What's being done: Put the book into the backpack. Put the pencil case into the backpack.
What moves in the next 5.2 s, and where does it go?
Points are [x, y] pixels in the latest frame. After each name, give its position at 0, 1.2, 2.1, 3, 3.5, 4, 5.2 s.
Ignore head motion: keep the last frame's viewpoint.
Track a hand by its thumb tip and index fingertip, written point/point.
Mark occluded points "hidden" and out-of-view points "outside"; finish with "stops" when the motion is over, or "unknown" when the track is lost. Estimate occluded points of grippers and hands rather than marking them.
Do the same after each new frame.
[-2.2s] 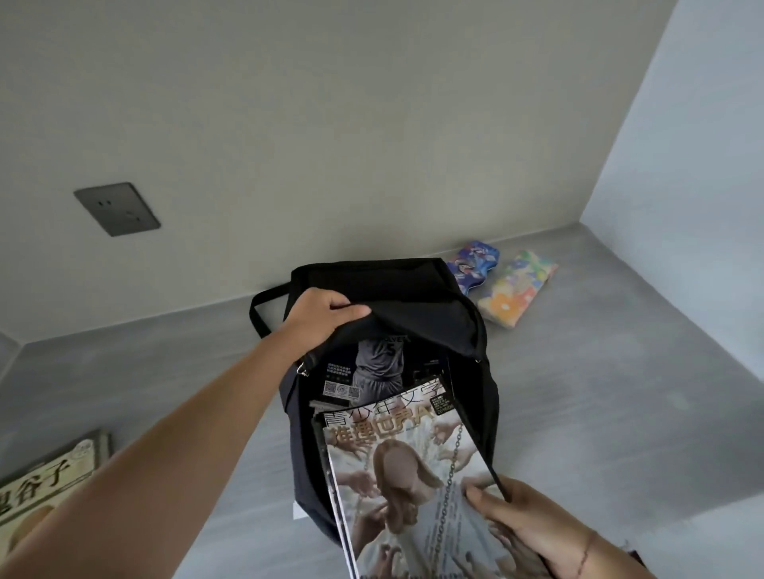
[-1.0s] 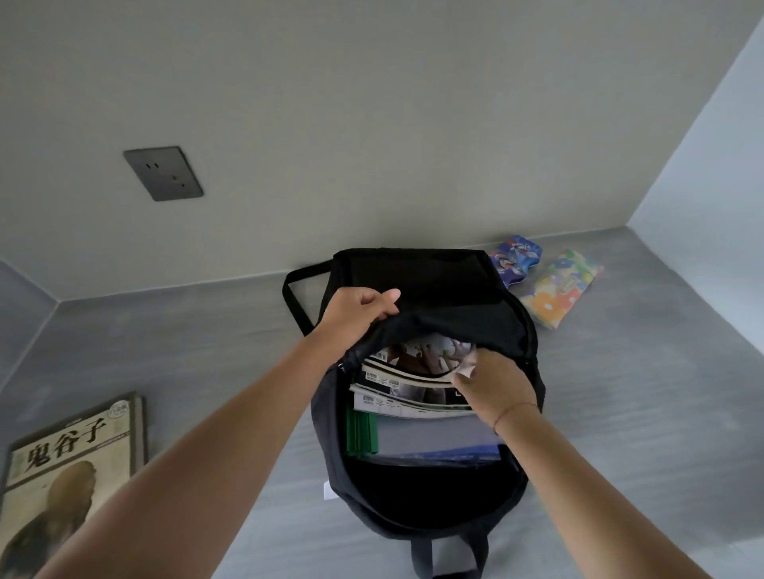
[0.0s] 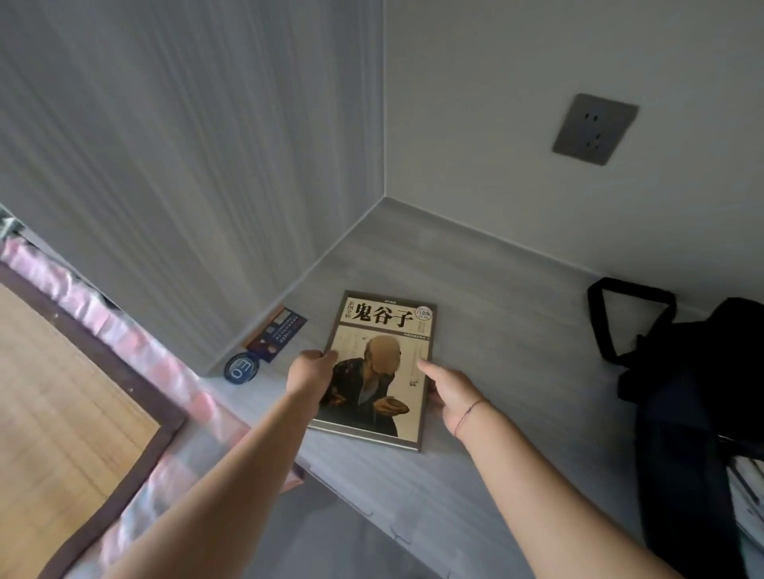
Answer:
black Nike backpack: [704, 436] [704, 436] outside outside outside outside outside
book with robed man on cover: [375, 370] outside outside outside hidden hidden hidden
left hand: [334, 353]/[333, 359] [731, 336]/[749, 386] outside outside outside outside outside
right hand: [413, 360]/[408, 368] outside outside outside outside outside outside

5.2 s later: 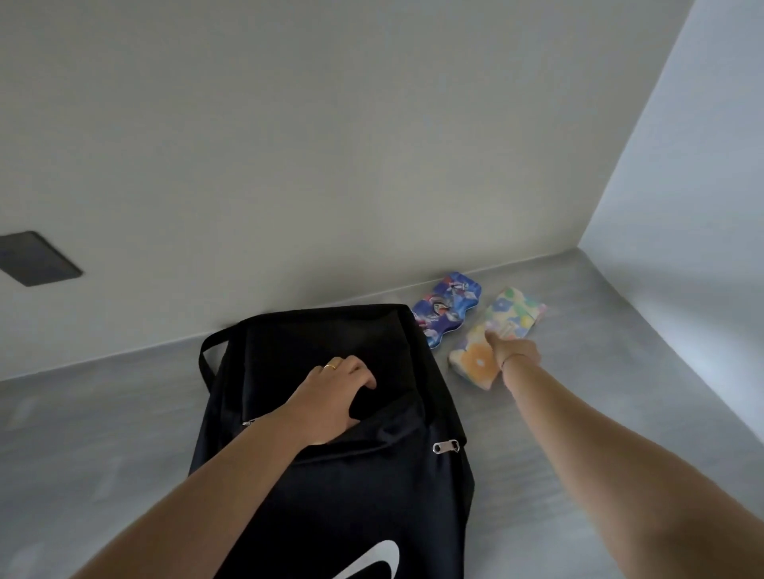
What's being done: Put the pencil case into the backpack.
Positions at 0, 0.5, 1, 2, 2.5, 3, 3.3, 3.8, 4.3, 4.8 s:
black Nike backpack: [340, 460] [340, 463] [339, 475] [345, 466] [353, 461] [356, 461] [338, 460] stops
floral fabric pencil pouch: [498, 335] [500, 326] [376, 441] [296, 417] hidden hidden hidden hidden hidden hidden
blue cartoon pencil tin: [444, 308] [444, 308] [444, 308] [444, 308] [444, 308] [444, 308] [444, 308] [450, 309] [470, 302] [431, 367]
left hand: [367, 417]/[377, 379] [346, 412]/[349, 380] [313, 364]/[313, 367] [261, 383]/[254, 377] [265, 397]/[251, 400] [307, 372]/[307, 378] [381, 321]/[378, 328] [444, 314]/[433, 310] [475, 315]/[469, 300] [383, 345]/[376, 330]
right hand: [483, 327]/[513, 349] [480, 326]/[504, 331] [375, 400]/[348, 410] [296, 401]/[297, 407] [310, 357]/[317, 368] [344, 392]/[327, 393] [466, 330]/[456, 330] [477, 308]/[468, 308] [475, 304]/[469, 304] [447, 355]/[443, 358]

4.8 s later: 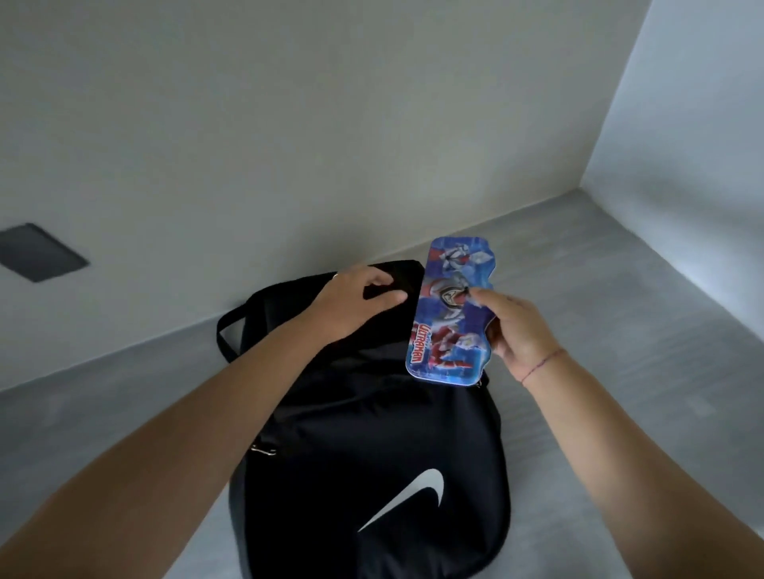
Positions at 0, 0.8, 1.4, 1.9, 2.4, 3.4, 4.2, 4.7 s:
black Nike backpack: [370, 430] [377, 425] [382, 416] [381, 419] [379, 425] [391, 422] [397, 418] [397, 420]
blue cartoon pencil tin: [451, 310] [337, 386] [351, 361] [354, 358] [351, 361] [378, 341] [358, 364] [358, 364]
left hand: [401, 295]/[392, 283] [325, 317]/[320, 320] [323, 390]/[316, 342] [293, 420]/[289, 409] [269, 359]/[274, 393] [273, 365]/[277, 364] [273, 385]/[267, 409] [303, 398]/[292, 391]
right hand: [466, 296]/[462, 301] [361, 371]/[359, 384] [375, 347]/[374, 364] [366, 350]/[378, 350] [360, 350]/[366, 363] [340, 348]/[348, 342] [272, 399]/[274, 383] [304, 375]/[287, 377]

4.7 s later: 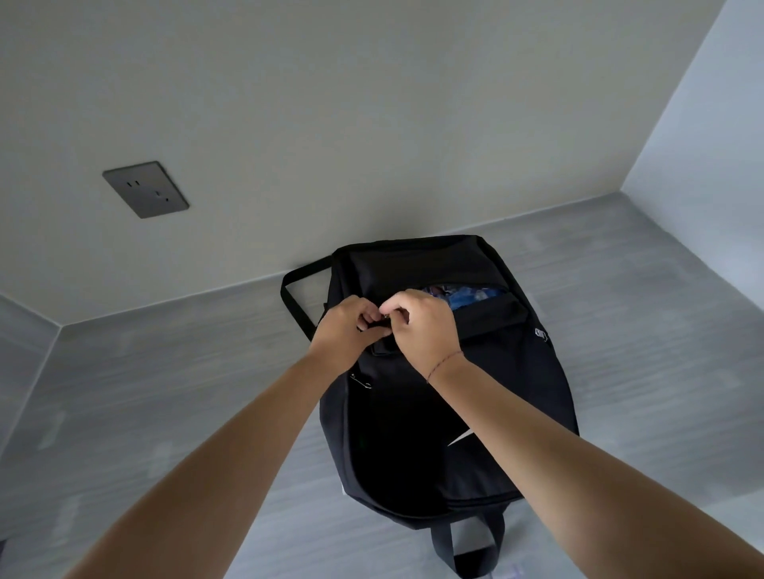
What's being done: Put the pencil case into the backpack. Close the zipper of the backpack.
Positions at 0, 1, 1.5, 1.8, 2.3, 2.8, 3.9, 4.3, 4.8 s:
black Nike backpack: [445, 378] [445, 376] [443, 369] [438, 377] [437, 382] [454, 384] [463, 377] [466, 374] [458, 368]
left hand: [388, 332]/[381, 323] [433, 302]/[427, 304] [339, 363]/[326, 379] [358, 365]/[348, 395] [387, 396]/[357, 423] [379, 440]/[372, 461] [498, 487]/[491, 485] [580, 443]/[552, 418] [576, 437]/[560, 440]
right hand: [398, 306]/[382, 308] [529, 292]/[531, 282] [354, 385]/[348, 368] [355, 380]/[359, 380] [401, 487]/[394, 490] [404, 481]/[397, 480] [576, 463]/[573, 467] [598, 426]/[595, 430] [567, 328]/[567, 333]

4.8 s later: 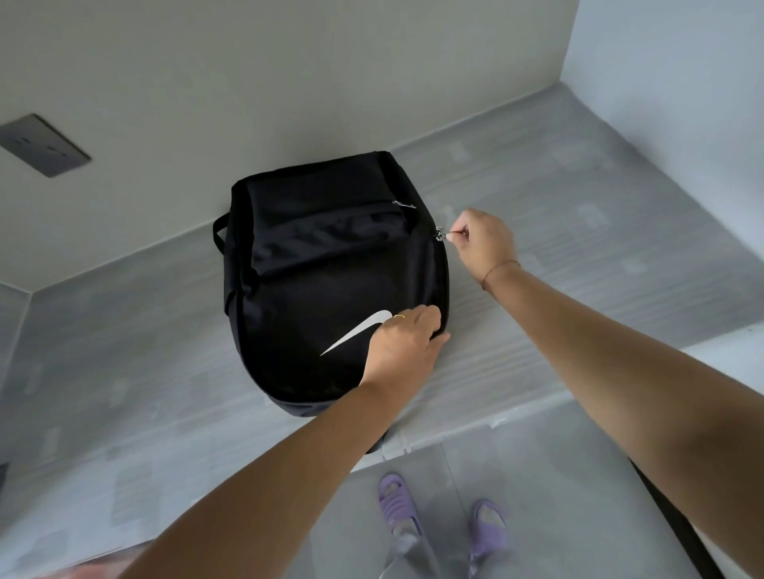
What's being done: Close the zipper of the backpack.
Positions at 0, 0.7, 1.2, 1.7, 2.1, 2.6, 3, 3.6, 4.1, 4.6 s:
black Nike backpack: [337, 281] [337, 283] [239, 217] [225, 186] [271, 176] [268, 187] [193, 185] [221, 168] [219, 154] [238, 158]
left hand: [439, 330]/[423, 334] [299, 348]/[301, 366] [95, 170]/[105, 191] [103, 42]/[58, 60] [311, 166]/[226, 179] [254, 187]/[222, 155] [203, 210]/[91, 168] [151, 187]/[122, 131] [113, 114]/[123, 129] [126, 119]/[142, 136]
right hand: [455, 232]/[458, 237] [407, 268]/[410, 271] [326, 150]/[317, 160] [312, 142]/[321, 170] [368, 198]/[340, 145] [287, 253]/[292, 225] [205, 300]/[197, 239] [262, 124]/[299, 80] [258, 102]/[283, 129] [284, 101]/[304, 140]

